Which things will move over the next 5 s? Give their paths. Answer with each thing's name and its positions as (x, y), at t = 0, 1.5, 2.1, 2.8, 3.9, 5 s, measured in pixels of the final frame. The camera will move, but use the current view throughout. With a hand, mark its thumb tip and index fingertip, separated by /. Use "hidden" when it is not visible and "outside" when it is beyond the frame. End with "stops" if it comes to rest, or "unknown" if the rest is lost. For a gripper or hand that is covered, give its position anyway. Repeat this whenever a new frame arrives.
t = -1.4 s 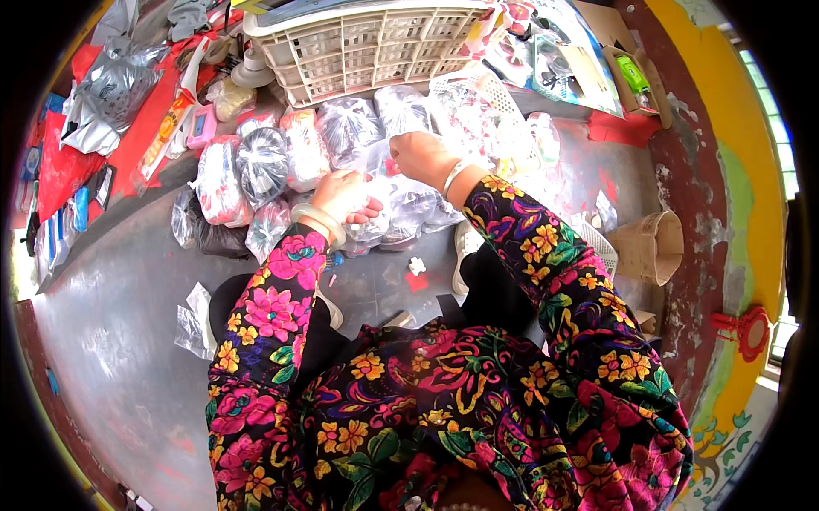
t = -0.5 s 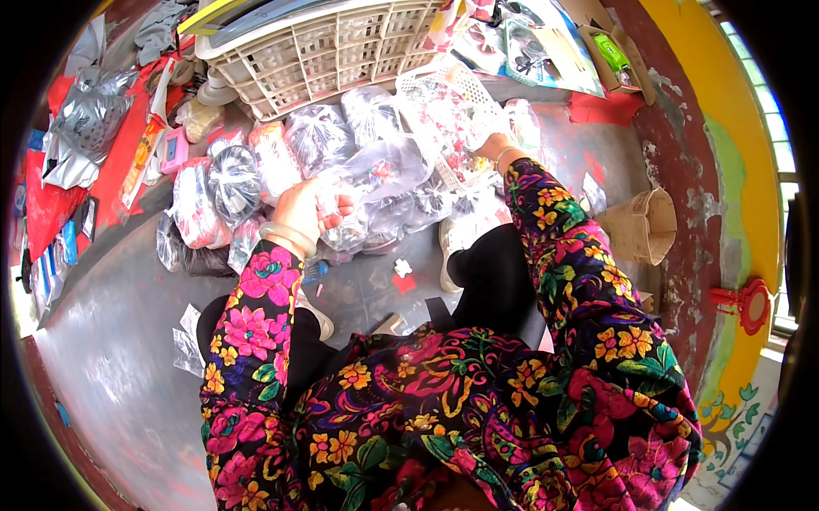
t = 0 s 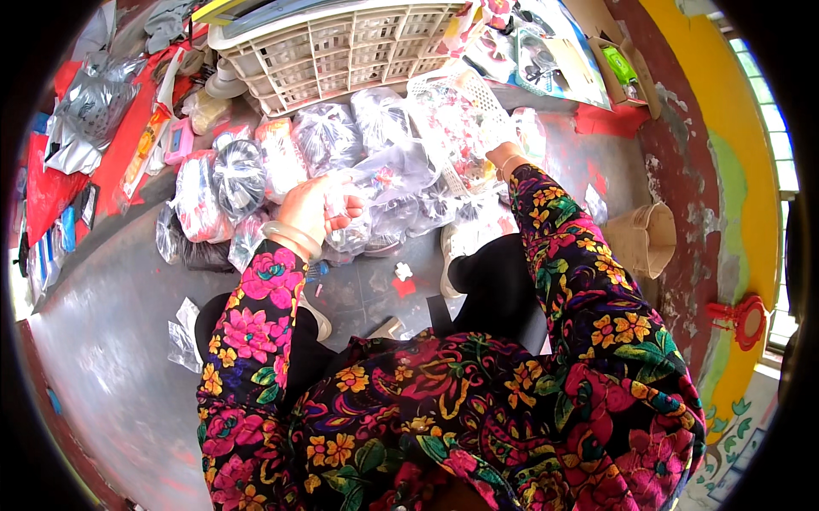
clear plastic bag: (388, 174) (372, 199) (376, 198) (386, 196) (402, 208) (405, 204)
small packet with bright yellow trinket: hidden (382, 201) (378, 194) (398, 202) (392, 218) hidden
left hand: (331, 174)/(349, 179) (323, 181)/(337, 188) (343, 198)/(347, 203) (345, 200)/(345, 191) (337, 184)/(355, 195) (358, 166)/(376, 175)
right hand: (486, 157)/(497, 160) (429, 201)/(428, 196) (427, 191)/(408, 175) (436, 179)/(431, 173) (458, 99)/(451, 94) (485, 106)/(480, 108)

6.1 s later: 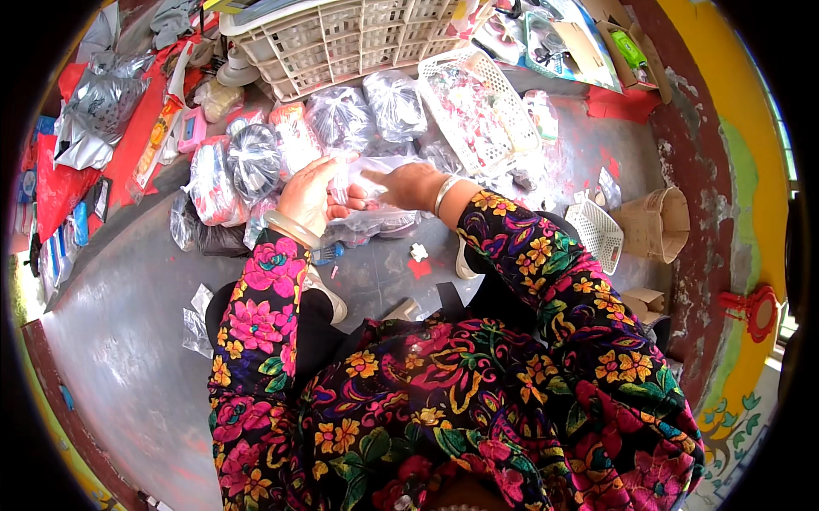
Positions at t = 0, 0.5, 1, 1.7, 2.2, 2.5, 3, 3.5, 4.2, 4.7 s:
clear plastic bag: (366, 192) (378, 168) (398, 163) (411, 157) (411, 155) (399, 161) (385, 165) (399, 167) (414, 156) (409, 162)
small packet with green trinket: hidden (376, 153) (389, 165) (381, 160) (381, 160) hidden hidden hidden hidden hidden
small packet with pale yellow trinket: hidden hidden hidden hidden (466, 90) (472, 71) (388, 166) stops
left hand: (337, 158)/(355, 159) (334, 159)/(352, 168) (349, 154)/(365, 162) (346, 147)/(366, 149) (349, 146)/(369, 151) (344, 149)/(363, 152) (346, 150)/(365, 149) (344, 152)/(363, 152) (354, 153)/(374, 157) (351, 154)/(371, 158)
right hand: (389, 195)/(373, 175) (438, 158)/(411, 119) (436, 149)/(422, 125) (464, 100)/(481, 90) (481, 104)/(480, 106) (485, 72)/(482, 75) (395, 164)/(400, 166) (430, 132)/(435, 138) (450, 91)/(468, 75) (469, 83)/(474, 85)

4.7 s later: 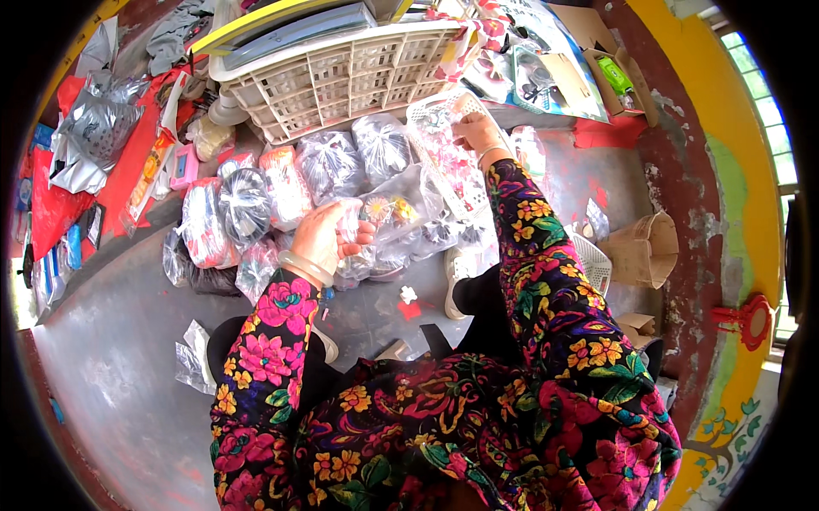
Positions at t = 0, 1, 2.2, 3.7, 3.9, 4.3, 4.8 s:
clear plastic bag: (397, 208) (379, 216) (393, 207) (399, 203) (395, 202) (401, 201) (387, 217)
small packet with bright yellow trinket: (401, 207) (385, 215) (395, 211) hidden hidden hidden hidden
small packet with red trinket: hidden hidden hidden hidden hidden (462, 147) (391, 193)
right hand: (452, 125)/(457, 127) (420, 169)/(410, 171) (487, 137)/(488, 138) (470, 165)/(478, 171) (451, 165)/(458, 170) (468, 150)/(476, 153) (423, 173)/(413, 176)

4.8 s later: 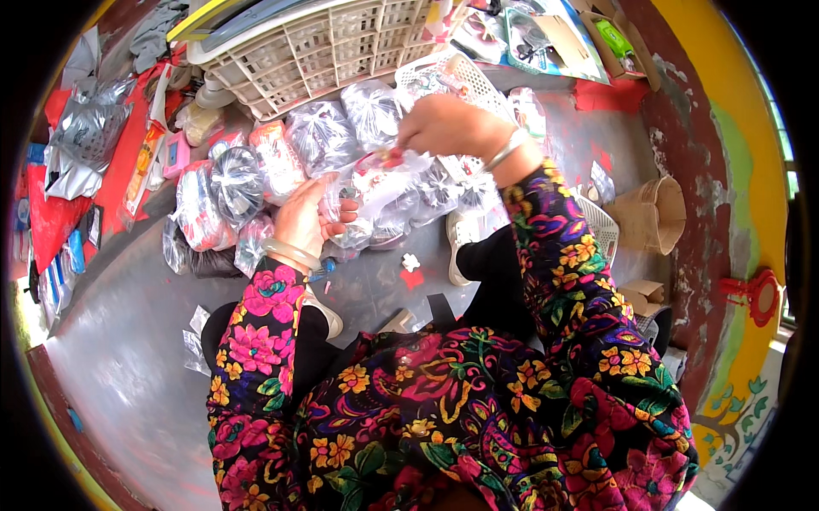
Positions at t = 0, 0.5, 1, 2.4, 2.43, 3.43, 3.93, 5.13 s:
clear plastic bag: (377, 185) (359, 195) (372, 183) (378, 181) (376, 181) (366, 198) (380, 178) (382, 175)
right hand: (411, 137)/(402, 140) (366, 175)/(363, 174) (432, 102)/(427, 99) (422, 120)/(415, 118) (416, 129)/(408, 126) (381, 187)/(369, 186) (390, 141)/(380, 143) (453, 145)/(462, 142)

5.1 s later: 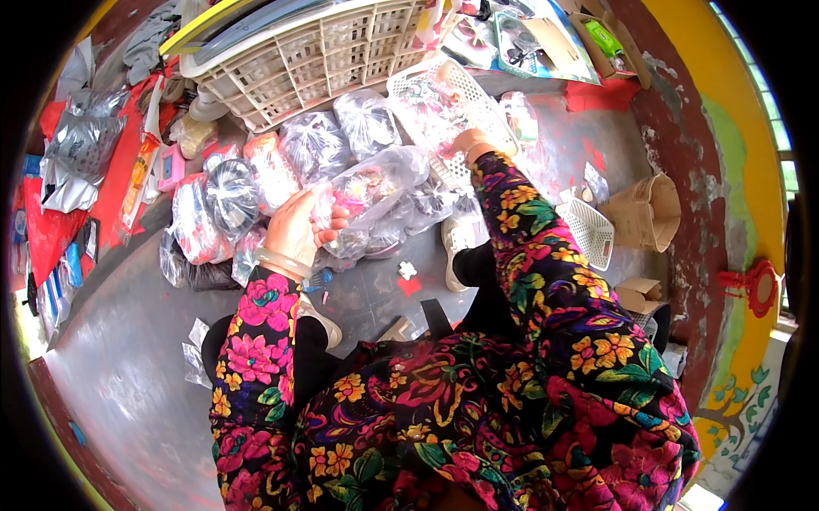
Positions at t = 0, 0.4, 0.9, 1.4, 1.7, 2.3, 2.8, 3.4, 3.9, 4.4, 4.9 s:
clear plastic bag: (377, 184) (369, 185) (361, 207) (367, 189) (377, 186) (380, 184) (375, 183) (356, 202) (370, 202) (379, 195) (383, 195)
small packet with bright pink trinket: (450, 149) (405, 142) (340, 195) (342, 203) (350, 201) (355, 196) (349, 200) hidden hidden hidden hidden
left hand: (312, 189)/(328, 189) (311, 194)/(325, 189) (311, 200)/(320, 186) (302, 200)/(314, 191) (319, 193)/(332, 186) (323, 194)/(335, 187) (319, 198)/(328, 190) (317, 195)/(329, 190) (321, 199)/(334, 196) (325, 200)/(335, 202) (322, 193)/(338, 196)
right hand: (448, 152)/(457, 148) (415, 131)/(412, 127) (351, 195)/(350, 192) (399, 118)/(391, 117) (480, 129)/(488, 131) (454, 148)/(464, 156) (479, 110)/(482, 109) (377, 183)/(376, 182) (396, 192)/(377, 193) (440, 108)/(434, 111) (456, 128)/(455, 139)

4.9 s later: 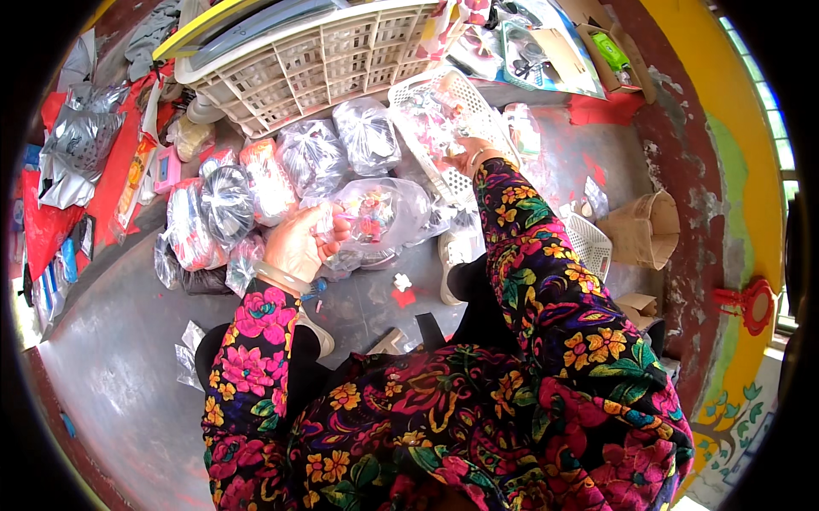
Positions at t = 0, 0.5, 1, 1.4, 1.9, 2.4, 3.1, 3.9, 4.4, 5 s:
clear plastic bag: (381, 211) (379, 213) (368, 223) (365, 217) (379, 212) (383, 209) (376, 212) (369, 214) (374, 209) (379, 208)
small clear trinket packet: (453, 151) (468, 137) (371, 209) hidden hidden hidden hidden hidden hidden hidden
small packet with pale pink trinket: hidden hidden hidden hidden hidden (465, 159) (456, 106) (363, 190) hidden hidden
right hand: (459, 139)/(457, 150) (464, 131)/(465, 141) (389, 206)/(392, 208) (390, 205)/(381, 209) (481, 150)/(486, 151) (465, 167)/(479, 165) (469, 123)/(469, 124) (390, 187)/(388, 186) (422, 177)/(425, 174) (420, 171)/(424, 170)

